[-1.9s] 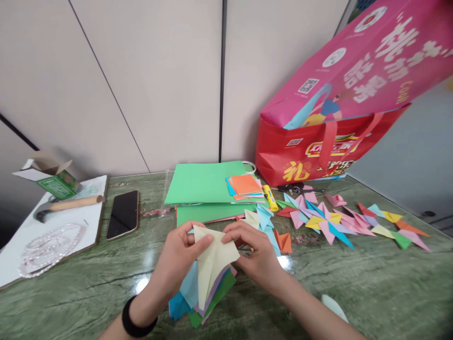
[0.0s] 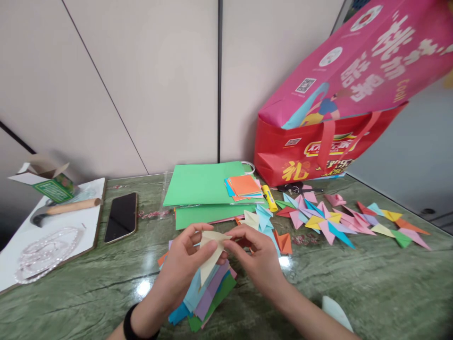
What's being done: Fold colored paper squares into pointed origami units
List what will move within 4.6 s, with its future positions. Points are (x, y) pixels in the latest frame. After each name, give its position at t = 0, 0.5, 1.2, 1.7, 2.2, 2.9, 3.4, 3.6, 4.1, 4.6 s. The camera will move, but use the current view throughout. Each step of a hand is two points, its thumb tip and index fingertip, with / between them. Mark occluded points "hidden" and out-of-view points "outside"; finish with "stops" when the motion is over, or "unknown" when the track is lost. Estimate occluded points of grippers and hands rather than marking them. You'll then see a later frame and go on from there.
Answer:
cream origami paper: (211, 248) (212, 248) (212, 246) (217, 242) (218, 239) (214, 240) (212, 239) (212, 241) (212, 251) (213, 248)
left hand: (219, 240)/(212, 230) (223, 244)/(213, 222) (223, 247)/(211, 218) (224, 242)/(213, 221) (227, 245)/(218, 223) (222, 241)/(217, 227) (220, 238)/(217, 227) (222, 246)/(217, 235) (222, 244)/(211, 223) (219, 243)/(214, 225)
right hand: (225, 240)/(225, 243) (227, 244)/(225, 247) (223, 238)/(224, 241) (226, 237)/(226, 240) (227, 236)/(228, 236) (225, 233)/(224, 252) (223, 239)/(219, 233) (223, 241)/(219, 232) (220, 247)/(215, 237) (219, 246)/(217, 248)

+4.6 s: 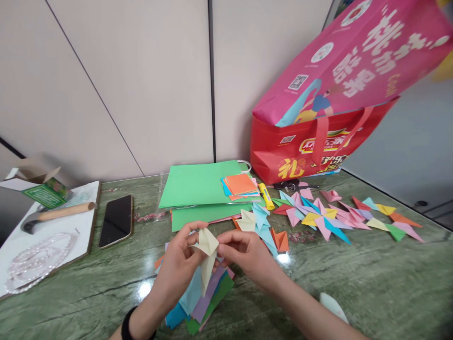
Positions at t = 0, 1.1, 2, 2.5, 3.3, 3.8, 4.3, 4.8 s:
cream origami paper: (208, 250) (209, 248) (208, 245) (211, 243) (213, 243) (213, 243) (215, 241) (212, 244)
left hand: (214, 245)/(209, 227) (215, 251)/(214, 227) (216, 241)/(210, 253) (221, 245)/(216, 254) (218, 244)/(218, 257) (214, 245)/(213, 245) (210, 246)/(214, 249) (215, 246)/(213, 253)
right hand: (214, 248)/(212, 250) (217, 246)/(222, 254) (214, 247)/(216, 244) (215, 249)/(218, 242) (216, 249)/(219, 241) (218, 252)/(214, 253) (218, 250)/(211, 253) (216, 253)/(216, 256)

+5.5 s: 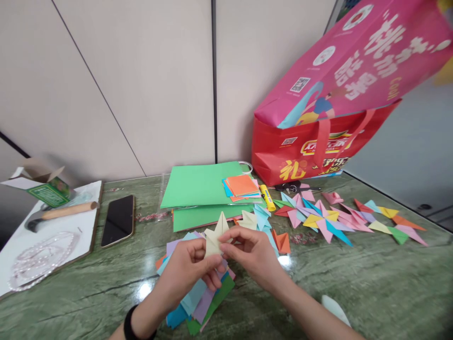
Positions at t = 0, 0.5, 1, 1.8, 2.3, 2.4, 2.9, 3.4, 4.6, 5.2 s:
cream origami paper: (216, 239) (218, 244) (214, 242) (210, 242) (219, 233) (219, 233) (231, 222) (244, 216) (251, 223) (251, 223)
stack of pastel paper squares: (199, 297) (199, 297) (199, 297) (199, 297) (199, 297) (199, 297) (199, 297) (199, 297) (199, 297) (196, 264)
left hand: (226, 257)/(222, 264) (230, 265)/(228, 261) (227, 254)/(222, 269) (227, 254)/(223, 271) (228, 255)/(222, 264) (228, 256)/(223, 268) (217, 260)/(212, 267) (207, 288)/(209, 243) (210, 284)/(210, 246) (217, 281)/(210, 264)
right hand: (220, 246)/(220, 243) (222, 246)/(211, 238) (219, 251)/(212, 238) (220, 247)/(218, 246) (219, 248)/(218, 242) (219, 248)/(219, 244) (230, 230)/(229, 228) (244, 218)/(240, 216) (243, 221)/(241, 217) (223, 257)/(220, 243)

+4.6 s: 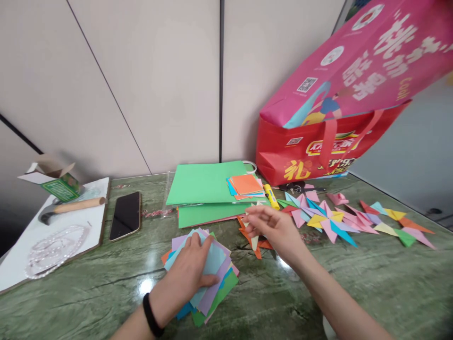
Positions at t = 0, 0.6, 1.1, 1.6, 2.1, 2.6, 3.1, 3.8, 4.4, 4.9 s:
stack of pastel paper squares: (211, 264) (206, 255) (199, 250) (192, 249) (192, 250) (191, 250) (190, 250) (188, 252) (188, 251) (187, 249)
left hand: (214, 279)/(214, 242) (221, 276)/(214, 260) (211, 279)/(214, 269) (207, 279)/(215, 268) (214, 286)/(215, 261) (218, 279)/(212, 258) (208, 268)/(212, 261) (213, 298)/(215, 266) (209, 289)/(216, 261) (201, 280)/(212, 264)
right hand: (248, 217)/(246, 214) (228, 253)/(225, 239) (229, 249)/(223, 241) (235, 261)/(227, 246) (230, 262)/(224, 245) (232, 258)/(227, 241) (228, 258)/(223, 239) (232, 258)/(224, 242) (232, 257)/(225, 241) (228, 255)/(228, 237)

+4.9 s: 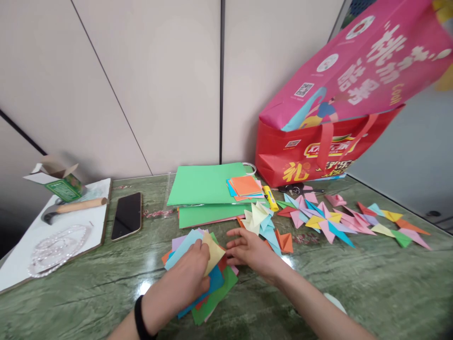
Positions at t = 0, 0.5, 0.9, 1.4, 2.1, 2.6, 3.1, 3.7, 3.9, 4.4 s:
bright blue paper square: (213, 281) (213, 281) (213, 281) (206, 284) (215, 276) (213, 267) (237, 207) (203, 244) (204, 253) (206, 245)
second bright blue paper square: hidden hidden hidden hidden hidden hidden (229, 238) (207, 275) (202, 285) (201, 276)
stack of pastel paper squares: (188, 247) (188, 243) (188, 243) (189, 241) (189, 242) (188, 241) (184, 244) (196, 293) stops
left hand: (201, 279)/(213, 263) (201, 258)/(205, 266) (203, 258)/(205, 265) (207, 259)/(203, 266) (209, 259)/(218, 252) (193, 260)/(212, 233) (196, 257)/(203, 224) (178, 209)/(185, 211) (193, 225)/(190, 217) (202, 223)/(195, 236)
right hand: (228, 254)/(228, 237) (225, 261)/(225, 247) (220, 265)/(221, 254) (213, 271)/(217, 281) (215, 272)/(219, 274) (214, 262)/(220, 270) (253, 214)/(248, 212) (220, 244)/(227, 250) (222, 255)/(229, 262) (224, 241)/(224, 244)

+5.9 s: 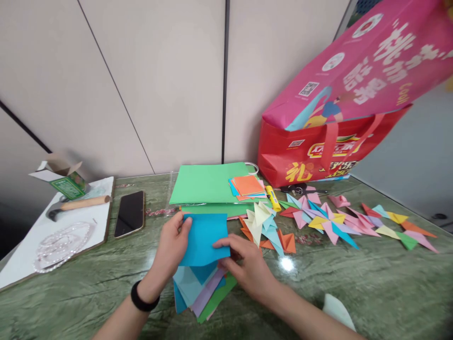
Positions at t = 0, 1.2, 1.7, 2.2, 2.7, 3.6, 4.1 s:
bright blue paper square: (205, 239) (203, 240) (207, 234) (219, 232) (219, 237) (223, 247) (223, 247)
left hand: (194, 217)/(196, 220) (194, 218)/(194, 214) (196, 218)/(194, 214) (197, 214)/(208, 214) (210, 227)/(212, 226) (214, 230)/(216, 233) (213, 230)/(216, 232)
right hand: (222, 258)/(213, 250) (216, 270)/(213, 265) (222, 248)/(221, 250) (235, 232)/(236, 233) (233, 233)/(233, 232) (226, 241)/(224, 239) (225, 241)/(224, 240)

